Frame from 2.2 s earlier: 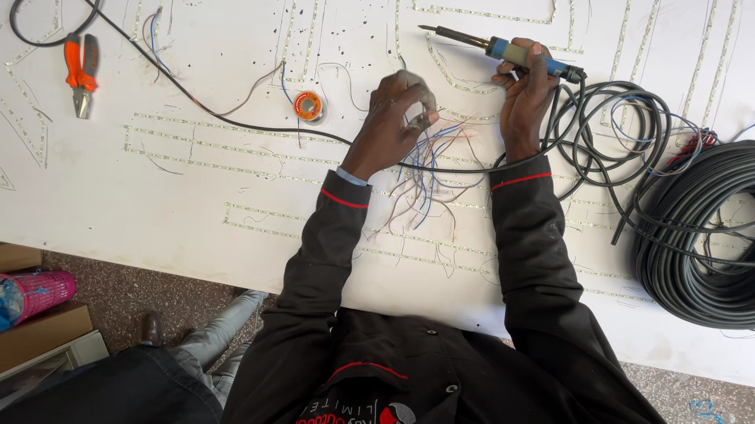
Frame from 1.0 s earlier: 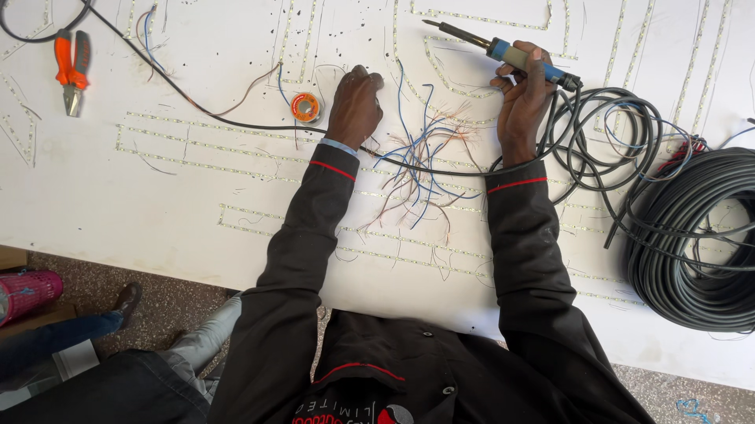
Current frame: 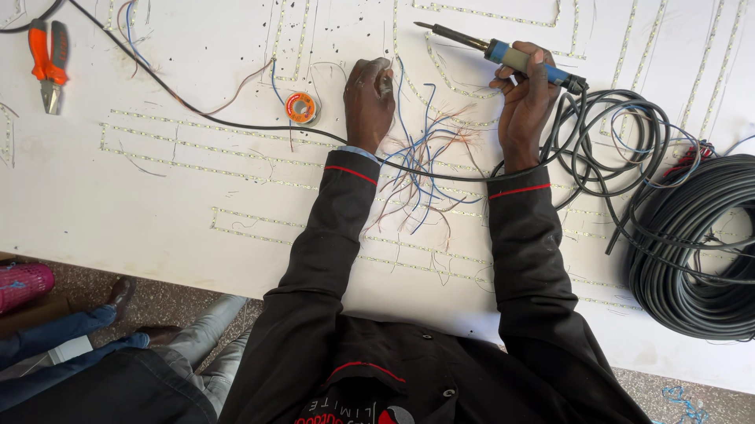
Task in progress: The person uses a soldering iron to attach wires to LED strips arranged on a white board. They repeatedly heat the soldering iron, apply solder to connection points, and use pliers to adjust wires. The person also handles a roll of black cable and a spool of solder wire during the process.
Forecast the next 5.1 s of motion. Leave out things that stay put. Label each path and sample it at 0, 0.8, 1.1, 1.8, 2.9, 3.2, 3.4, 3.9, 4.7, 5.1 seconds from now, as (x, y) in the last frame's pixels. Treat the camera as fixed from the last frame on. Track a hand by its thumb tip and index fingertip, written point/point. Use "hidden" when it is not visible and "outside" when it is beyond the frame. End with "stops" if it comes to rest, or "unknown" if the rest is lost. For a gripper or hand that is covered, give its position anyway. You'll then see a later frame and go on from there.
blue-handled soldering iron: (513, 58) (404, 69) (293, 83) (43, 46) (49, 57) (37, 59) (50, 51) (147, 78) (171, 106) (190, 108)
orange-handled pliers: (50, 73) (50, 73) (50, 73) (50, 73) (130, 90) (126, 56) (168, 82) (243, 97) (268, 115) (279, 119)
left hand: (383, 77)/(388, 65) (364, 90)/(370, 91) (274, 105)/(286, 105) (57, 68)/(75, 60) (46, 65)/(56, 57) (49, 71)/(57, 67) (75, 71)/(72, 67) (166, 105)/(169, 98) (188, 141)/(181, 133) (204, 141)/(193, 134)
right hand: (538, 57)/(514, 51) (400, 91)/(401, 57) (303, 109)/(284, 67) (157, 115)/(141, 99) (131, 103)/(105, 69) (113, 85)/(108, 63) (127, 106)/(137, 76) (199, 106)/(210, 67) (237, 102)/(227, 99) (240, 104)/(237, 104)

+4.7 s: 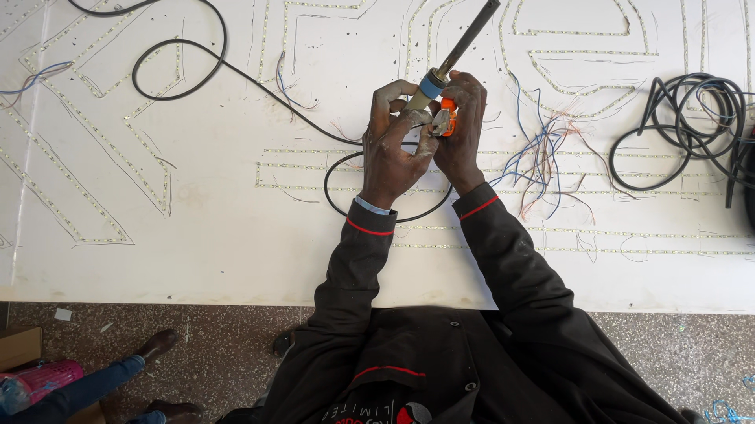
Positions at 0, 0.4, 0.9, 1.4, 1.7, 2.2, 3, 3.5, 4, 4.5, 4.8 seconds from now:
blue-handled soldering iron: (420, 100) (426, 104) (430, 106) (410, 92) (418, 88) (535, 79) (643, 29) (614, 45) (603, 50) stops
orange-handled pliers: (446, 117) (448, 122) (453, 127) (477, 117) (475, 138) stops
left hand: (425, 131)/(427, 122) (427, 133)/(430, 124) (438, 129)/(439, 126) (418, 115)/(419, 114) (420, 105)/(420, 106) (434, 94)/(435, 84) (508, 89)/(509, 88) (500, 92)/(508, 87) (504, 85)/(507, 85) stops
right hand: (440, 102)/(443, 97) (440, 105)/(443, 103) (434, 107)/(451, 114) (468, 119)/(484, 110) (458, 142)/(461, 104) (489, 98)/(503, 90) (648, 33)/(648, 18) (626, 34)/(617, 46) (619, 35)/(602, 48) stops

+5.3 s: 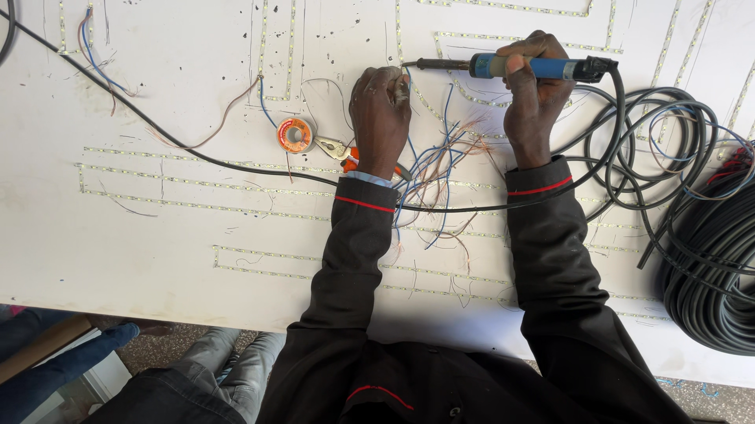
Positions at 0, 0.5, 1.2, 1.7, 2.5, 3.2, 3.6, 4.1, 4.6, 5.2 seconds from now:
blue-handled soldering iron: (499, 66) (502, 63) (496, 68) (506, 62) (520, 55) (585, 39) (599, 105) (510, 178) (390, 181) (379, 166)
orange-handled pliers: (350, 158) (350, 158) (350, 158) (350, 158) (350, 158) (350, 158) (350, 158) (350, 158) (350, 158) (364, 173)
orange spool of solder wire: (295, 135) (295, 135) (295, 135) (295, 135) (295, 135) (295, 135) (295, 135) (300, 138) (293, 144) (272, 158)
left hand: (399, 82)/(401, 78) (399, 80)/(400, 79) (397, 81)/(400, 75) (398, 82)/(400, 77) (397, 94)/(400, 86) (397, 115)/(401, 99) (408, 128)/(407, 107) (325, 137)/(313, 116) (309, 155)/(304, 131) (289, 159)/(278, 131)
right hand: (515, 56)/(504, 59) (520, 56)/(506, 56) (512, 60)/(501, 63) (527, 54)/(512, 55) (539, 48)/(525, 49) (622, 44)/(597, 26) (598, 134)/(590, 118) (496, 193)/(509, 168) (369, 199)/(369, 190) (348, 202)/(360, 183)

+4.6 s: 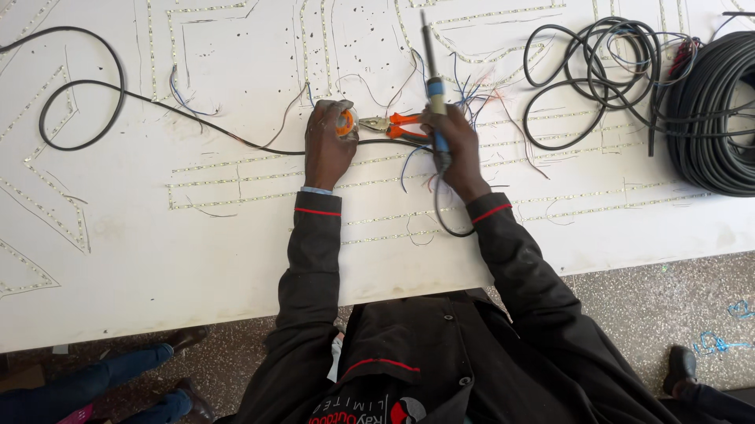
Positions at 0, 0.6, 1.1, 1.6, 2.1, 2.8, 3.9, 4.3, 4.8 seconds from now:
blue-handled soldering iron: (438, 104) (423, 102) (585, 62) (544, 93) (524, 105) (520, 108) (594, 72) (607, 59) (680, 33)
orange-handled pliers: (395, 126) (406, 130) (528, 85) (500, 112) (486, 122) (484, 125) (529, 92) (529, 86) (496, 76)
orange spool of solder wire: (344, 122) (339, 118) (366, 104) (362, 102) (358, 100) (358, 95) (467, 118) (542, 124) (540, 109)
left hand: (357, 131)/(352, 109) (352, 117)/(342, 94) (370, 106)/(370, 82) (407, 115)/(407, 107) (400, 115)/(400, 105) (397, 111)/(402, 103) (465, 94)/(479, 89) (562, 79)/(557, 102) (544, 70)/(546, 85)
right hand: (424, 125)/(422, 119) (404, 143)/(410, 124) (521, 97)/(548, 82) (497, 122)/(519, 113) (483, 130)/(502, 121) (480, 135)/(498, 126) (537, 104)/(562, 93) (565, 93)/(583, 77) (629, 71)/(647, 56)

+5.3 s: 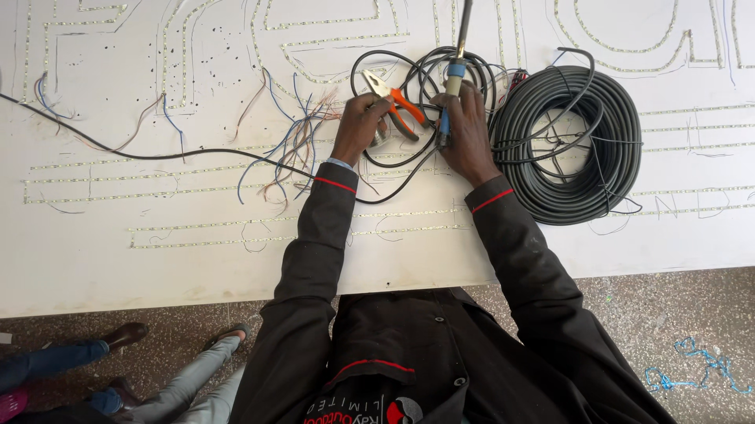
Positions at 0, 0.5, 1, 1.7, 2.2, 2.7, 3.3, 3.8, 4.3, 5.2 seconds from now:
blue-handled soldering iron: (453, 86) (439, 91) (374, 97) (317, 86) (393, 85) (401, 97) (475, 75) (534, 45) (560, 38) (545, 56)
orange-handled pliers: (393, 99) (407, 110) stops
orange spool of solder wire: (379, 133) (352, 112) (322, 120) stops
large roll of black cable: (565, 144) (565, 144) (565, 144) (565, 144) (565, 148) (610, 143) (752, 132) outside outside outside
left hand: (387, 97)/(386, 117) (353, 100)/(356, 88) (337, 100)/(328, 80) (331, 103)/(343, 110) (406, 99)/(408, 106) (415, 108)/(417, 116) (484, 88)/(470, 75) (550, 57)/(537, 72) (574, 44)/(561, 60) (561, 66)/(547, 78)
right hand: (448, 122)/(437, 102) (423, 133)/(418, 105) (358, 129)/(357, 109) (488, 144)/(557, 120) (486, 186)/(531, 137) (559, 173)/(594, 135) (730, 165)/outside outside outside (699, 145)/(672, 114)

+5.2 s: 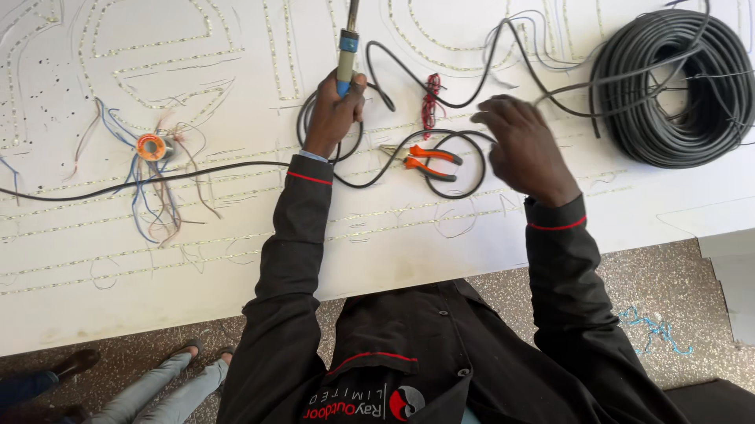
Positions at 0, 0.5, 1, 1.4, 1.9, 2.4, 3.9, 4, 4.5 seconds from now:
blue-handled soldering iron: (346, 64) (314, 75) (281, 71) (344, 69) (355, 75) (316, 80) (315, 80) (311, 84) (349, 130)
orange-handled pliers: (415, 158) (415, 158) (415, 158) (415, 158) (414, 156) (437, 88) (479, 134) (465, 133) (434, 139)
left hand: (362, 73)/(359, 85) (333, 91)/(336, 100) (306, 84)/(309, 92) (361, 80)/(361, 89) (370, 86)/(368, 96) (333, 92)/(335, 101) (334, 90)/(339, 100) (328, 92)/(336, 102) (313, 140)/(341, 118)
right hand: (506, 143)/(476, 114) (374, 127)/(368, 117) (599, 43)/(600, 44) (535, 135)/(547, 97) (414, 172)/(414, 145) (434, 115)/(443, 77) (469, 136)/(489, 114) (444, 149)/(460, 116) (329, 151)/(330, 144)

